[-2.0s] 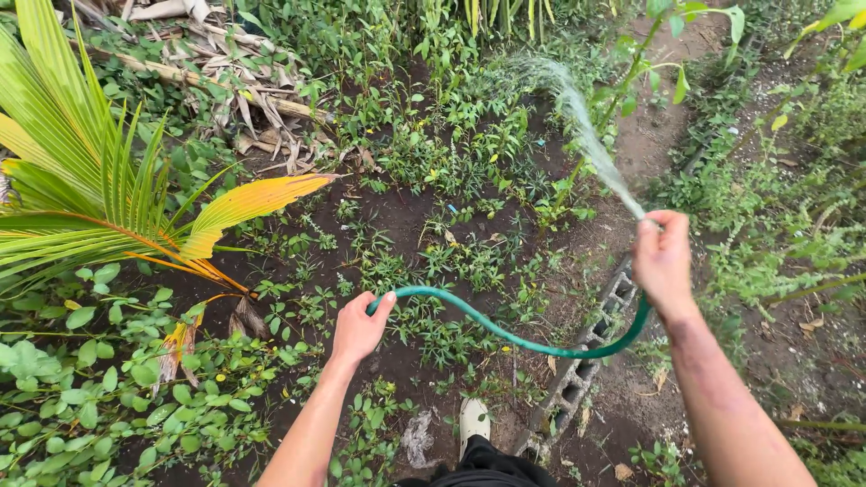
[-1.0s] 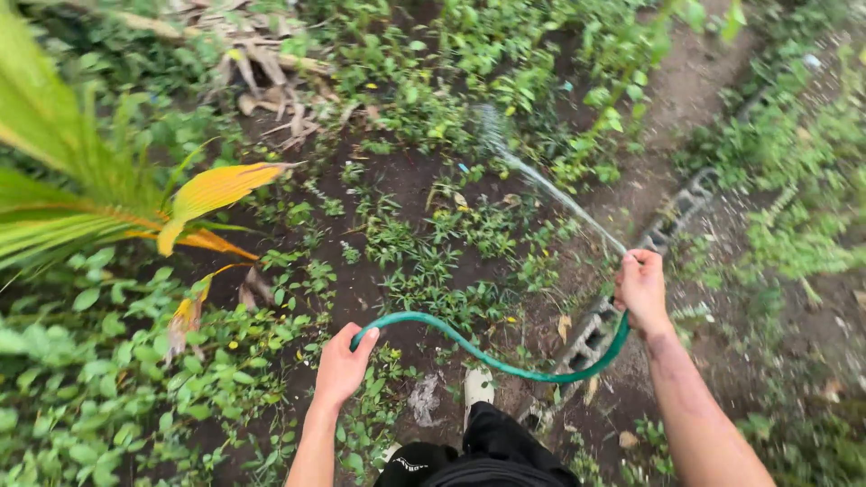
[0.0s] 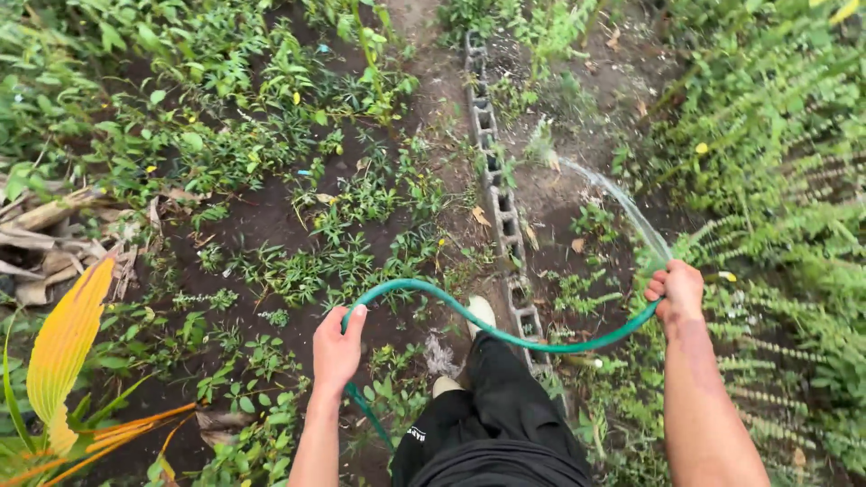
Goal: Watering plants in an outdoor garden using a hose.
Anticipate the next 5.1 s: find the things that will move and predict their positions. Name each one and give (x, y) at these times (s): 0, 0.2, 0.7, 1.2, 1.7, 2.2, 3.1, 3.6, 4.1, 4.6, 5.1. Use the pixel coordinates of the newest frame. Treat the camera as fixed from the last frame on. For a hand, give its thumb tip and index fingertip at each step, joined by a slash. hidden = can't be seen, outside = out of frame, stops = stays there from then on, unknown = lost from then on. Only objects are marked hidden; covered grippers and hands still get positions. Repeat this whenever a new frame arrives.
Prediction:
green garden hose: (503, 335) (490, 357) (492, 368) (513, 375) (516, 388) (566, 444) outside outside outside outside outside
left hand: (362, 310)/(353, 331) (354, 314)/(351, 332) (353, 327)/(354, 345) (369, 335)/(367, 351) (380, 336)/(379, 352) (435, 354)/(419, 368) (519, 423)/(498, 435) (536, 391)/(511, 403) (573, 372)/(549, 380) (568, 367)/(545, 372) (550, 359)/(529, 363)
right hand: (664, 264)/(668, 269) (656, 287)/(653, 287) (648, 309)/(649, 312) (684, 340)/(677, 334) (679, 351)/(682, 356) (768, 460)/(770, 470) outside outside outside outside outside

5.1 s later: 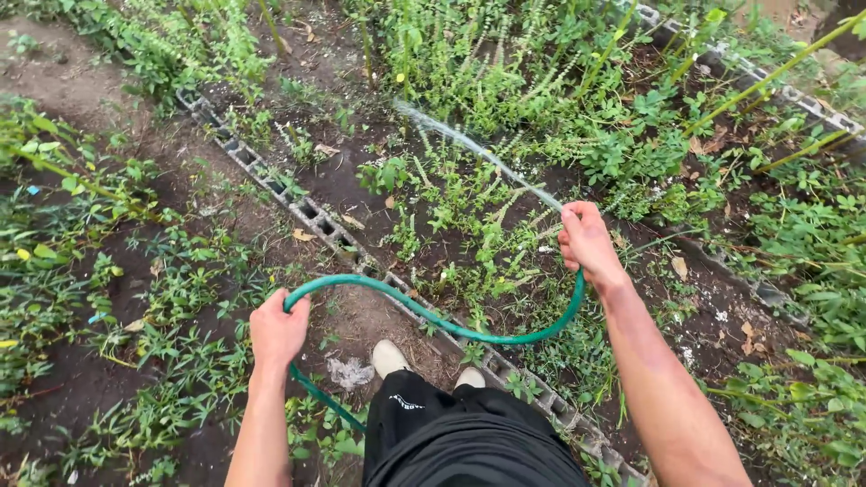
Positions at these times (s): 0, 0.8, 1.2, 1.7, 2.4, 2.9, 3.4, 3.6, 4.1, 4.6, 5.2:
green garden hose: (453, 329) (451, 322) (450, 314) (457, 287) (452, 331) (446, 338) (435, 342) (434, 334) (436, 320) (442, 311) (447, 315)
left hand: (303, 296)/(293, 312) (286, 298)/(277, 313) (285, 297)/(275, 313) (282, 286)/(277, 299) (289, 298)/(281, 310) (292, 303)/(281, 317) (286, 309)/(278, 323) (282, 309)/(276, 321) (276, 310)/(271, 324) (281, 303)/(275, 316) (290, 301)/(283, 316)
right hand: (564, 212)/(564, 213) (556, 183)/(558, 182) (563, 173)/(565, 174) (606, 122)/(609, 128) (560, 197)/(561, 199) (540, 211)/(541, 213) (504, 220)/(505, 224) (502, 209)/(503, 212) (516, 183)/(518, 187) (537, 162)/(538, 166) (554, 174)/(555, 174)

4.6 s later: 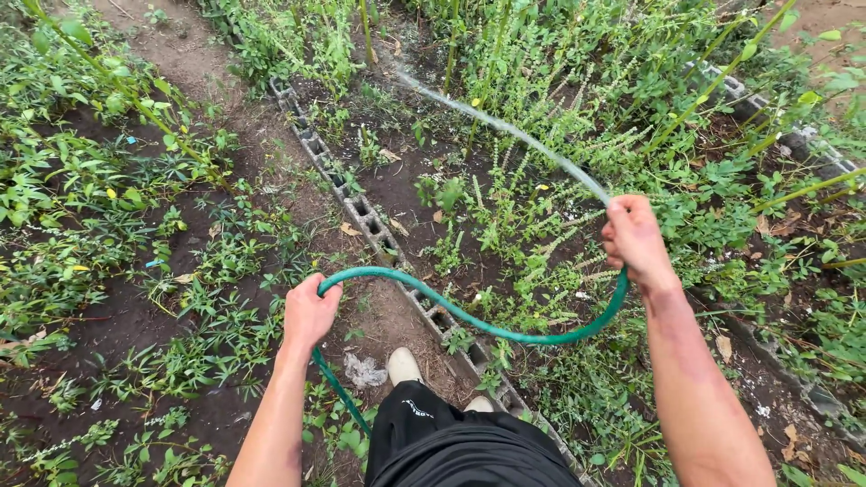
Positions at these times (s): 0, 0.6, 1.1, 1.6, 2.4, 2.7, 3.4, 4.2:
green garden hose: (487, 327) (490, 333) (522, 345) (545, 380) (540, 374) stops
left hand: (337, 284)/(328, 295) (345, 284)/(334, 296) (375, 281)/(363, 290) (414, 282)/(402, 289) stops
right hand: (612, 204)/(611, 208) (625, 220)/(625, 220) (708, 264)/(708, 266) (748, 347)/(742, 356) (745, 342)/(741, 348) (743, 347)/(741, 354) (748, 351)/(747, 354) (757, 365)/(759, 368)

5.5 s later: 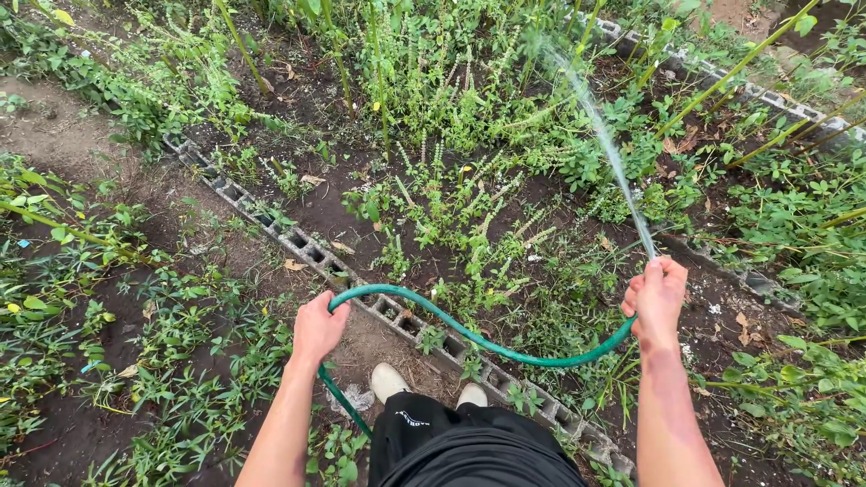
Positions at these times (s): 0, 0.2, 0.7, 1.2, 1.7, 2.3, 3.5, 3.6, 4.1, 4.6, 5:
right hand: (654, 261)/(655, 263) (648, 259)/(648, 264) (628, 253)/(628, 255) (639, 242)/(637, 245) (627, 242)/(623, 246) (610, 255)/(609, 256) (652, 263)/(652, 264) (654, 258)/(654, 259) (665, 261)/(665, 264) (657, 267)/(658, 269) (657, 263)/(657, 266)

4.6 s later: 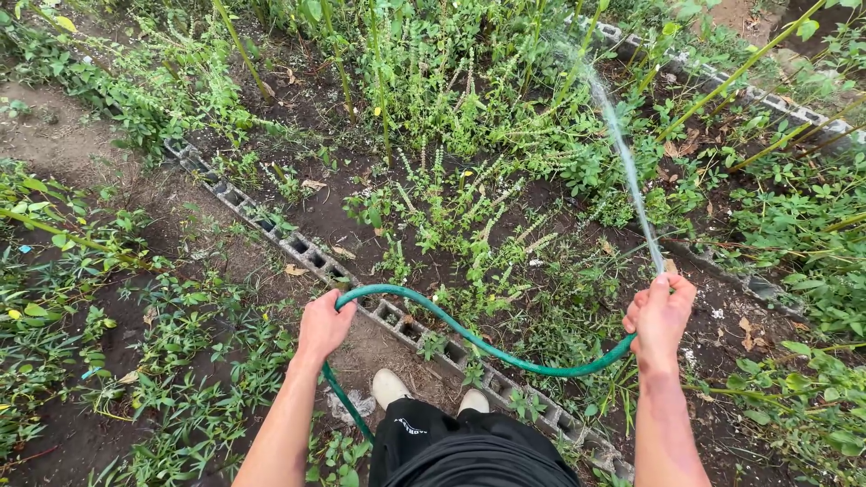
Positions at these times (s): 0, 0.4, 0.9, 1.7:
right hand: (661, 278)/(662, 279) (661, 274)/(661, 276) (667, 269)/(666, 270) (667, 254)/(668, 255)

